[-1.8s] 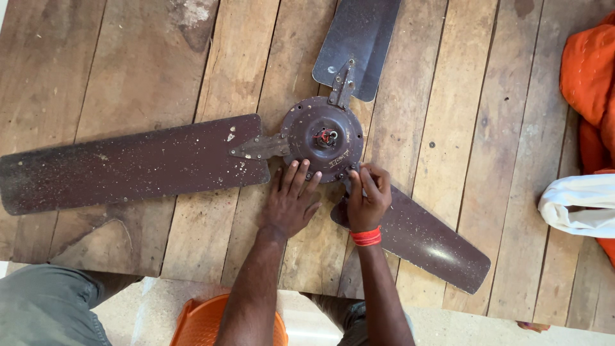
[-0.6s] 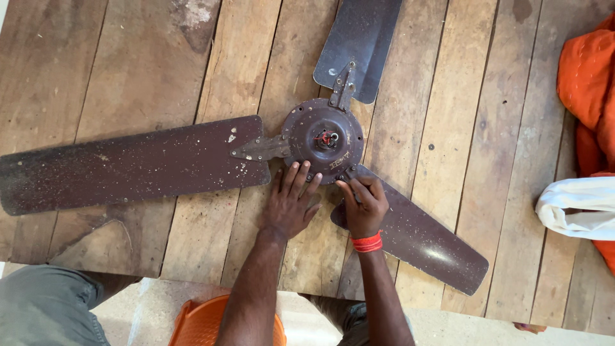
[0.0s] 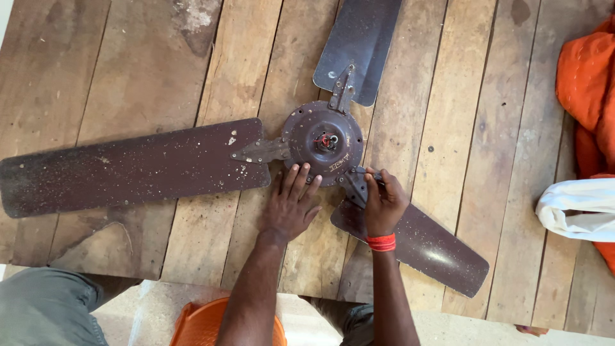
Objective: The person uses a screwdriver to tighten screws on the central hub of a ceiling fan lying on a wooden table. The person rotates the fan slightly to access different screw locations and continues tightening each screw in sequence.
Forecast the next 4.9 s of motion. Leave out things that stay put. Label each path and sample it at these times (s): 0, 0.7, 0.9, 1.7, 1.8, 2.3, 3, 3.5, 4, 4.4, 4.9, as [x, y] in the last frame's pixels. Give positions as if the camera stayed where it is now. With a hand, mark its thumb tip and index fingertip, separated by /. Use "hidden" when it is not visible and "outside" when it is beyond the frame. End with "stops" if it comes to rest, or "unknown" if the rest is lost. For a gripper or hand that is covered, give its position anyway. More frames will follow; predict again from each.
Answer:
right hand: [370, 176]/[378, 167] [365, 173]/[372, 168] [365, 171]/[372, 167] [363, 166]/[370, 161] [367, 173]/[368, 160] [373, 171]/[375, 165] [364, 167]/[369, 169] [369, 169]/[370, 165] [372, 170]/[370, 162] [355, 173]/[366, 170] [373, 171]/[372, 163]

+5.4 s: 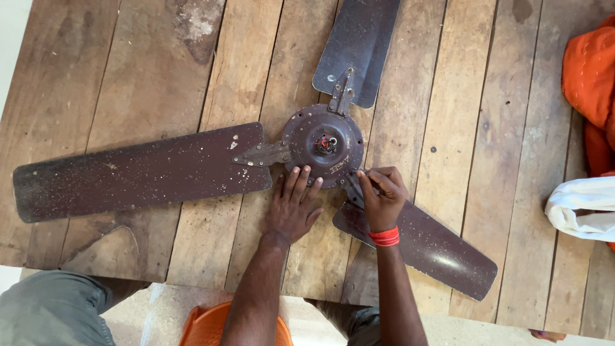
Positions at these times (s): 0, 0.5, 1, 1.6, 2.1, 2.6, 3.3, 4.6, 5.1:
small screwdriver: [363, 174] [365, 171] [364, 172] [364, 172] [367, 174] [366, 174] [366, 174] [367, 171] [332, 188]

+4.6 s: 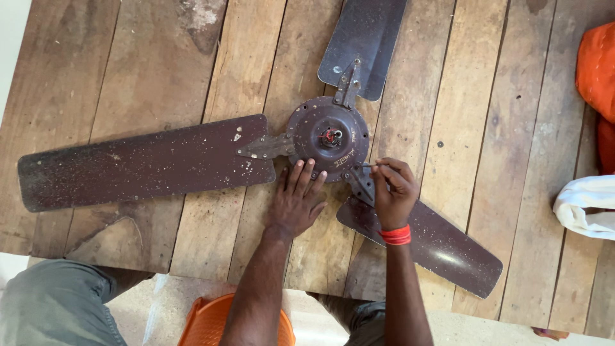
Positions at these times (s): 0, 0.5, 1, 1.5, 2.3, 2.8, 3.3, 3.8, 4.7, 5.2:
small screwdriver: [371, 165] [335, 182] hidden hidden hidden [349, 202] [377, 173] [374, 115] [357, 97] [359, 99]
left hand: [326, 205]/[323, 171] [326, 205]/[325, 172] [327, 205]/[325, 172] [328, 206]/[324, 173] [331, 209]/[327, 176] [316, 209]/[314, 180] [321, 98]/[275, 60] [328, 106]/[278, 61] [331, 98]/[280, 54] [331, 99]/[280, 58]
right hand: [375, 167]/[375, 164] [358, 173]/[364, 165] [363, 175]/[365, 172] [337, 270]/[342, 256] [329, 254]/[328, 249] [351, 208]/[351, 203] [374, 176]/[377, 170] [370, 111]/[375, 105] [353, 89]/[357, 84] [361, 95]/[361, 95]

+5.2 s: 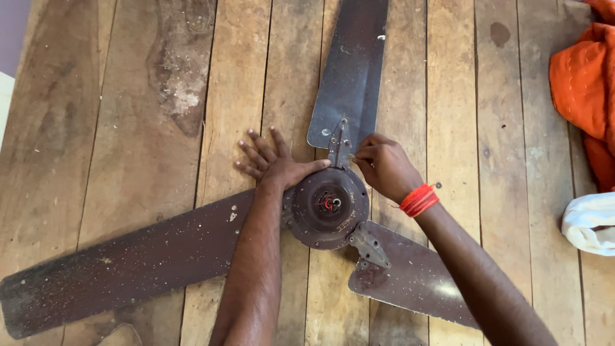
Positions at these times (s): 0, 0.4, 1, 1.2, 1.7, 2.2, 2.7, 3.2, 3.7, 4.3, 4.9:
small screwdriver: [354, 159] [351, 162] [355, 168] [365, 181] [361, 174] [367, 204] [368, 181] [359, 176] [356, 175] [349, 171] [354, 175]
brown three-blade ceiling fan: [328, 206] [328, 206] [328, 206] [328, 206] [325, 213] [326, 218] [323, 214] [328, 220] stops
left hand: [327, 164]/[269, 129] [327, 163]/[269, 129] [327, 169]/[270, 130] [322, 181]/[274, 140] [327, 218]/[305, 176] [347, 241]/[324, 180] [333, 210]/[328, 179] [336, 204]/[330, 180] stops
right hand: [358, 161]/[357, 161] [352, 162]/[354, 160] [356, 166]/[374, 178] [361, 178]/[371, 179] [363, 174]/[365, 173] [367, 206]/[371, 202] [371, 183]/[373, 181] [361, 176]/[361, 176] [359, 176]/[363, 179] [361, 173]/[360, 173] [360, 174]/[369, 182]

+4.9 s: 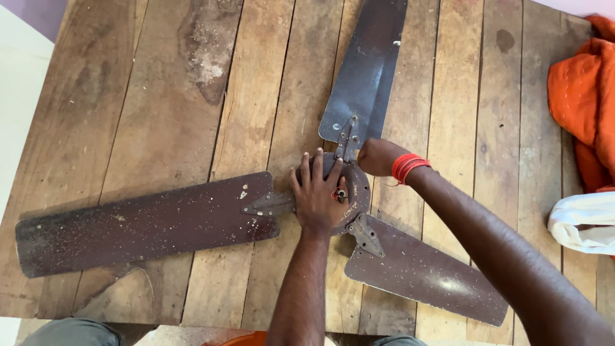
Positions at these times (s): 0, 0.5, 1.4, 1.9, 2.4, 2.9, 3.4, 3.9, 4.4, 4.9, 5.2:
small screwdriver: [357, 159] [353, 160] [358, 160] [352, 161] [358, 164] [377, 169] [370, 160] [377, 142] [371, 141] stops
right hand: [363, 158]/[371, 166] [369, 161]/[372, 166] [365, 161]/[374, 162] [365, 158]/[375, 160] [360, 165]/[357, 161] [367, 169]/[375, 159] [369, 163]/[369, 164] [377, 141]/[383, 133] [372, 140]/[380, 132] [370, 136]/[375, 132] [371, 129]/[372, 136]

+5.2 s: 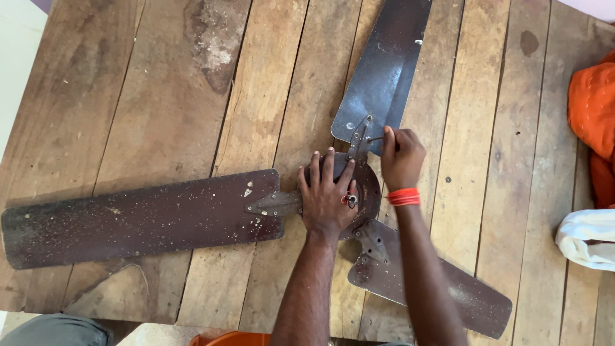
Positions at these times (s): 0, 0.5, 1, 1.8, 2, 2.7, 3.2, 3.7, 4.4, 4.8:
small screwdriver: [381, 138] [376, 141] [375, 139] [371, 137] [368, 136] [392, 163] [382, 168] [380, 167] [379, 168] [373, 167]
right hand: [387, 127]/[386, 135] [382, 140]/[396, 153] [382, 141]/[389, 143] [384, 141]/[385, 140] [379, 141]/[380, 141] [386, 158]/[387, 157] [384, 172]/[394, 161] [381, 167]/[386, 156] [374, 167]/[386, 157] [375, 167]/[380, 158]

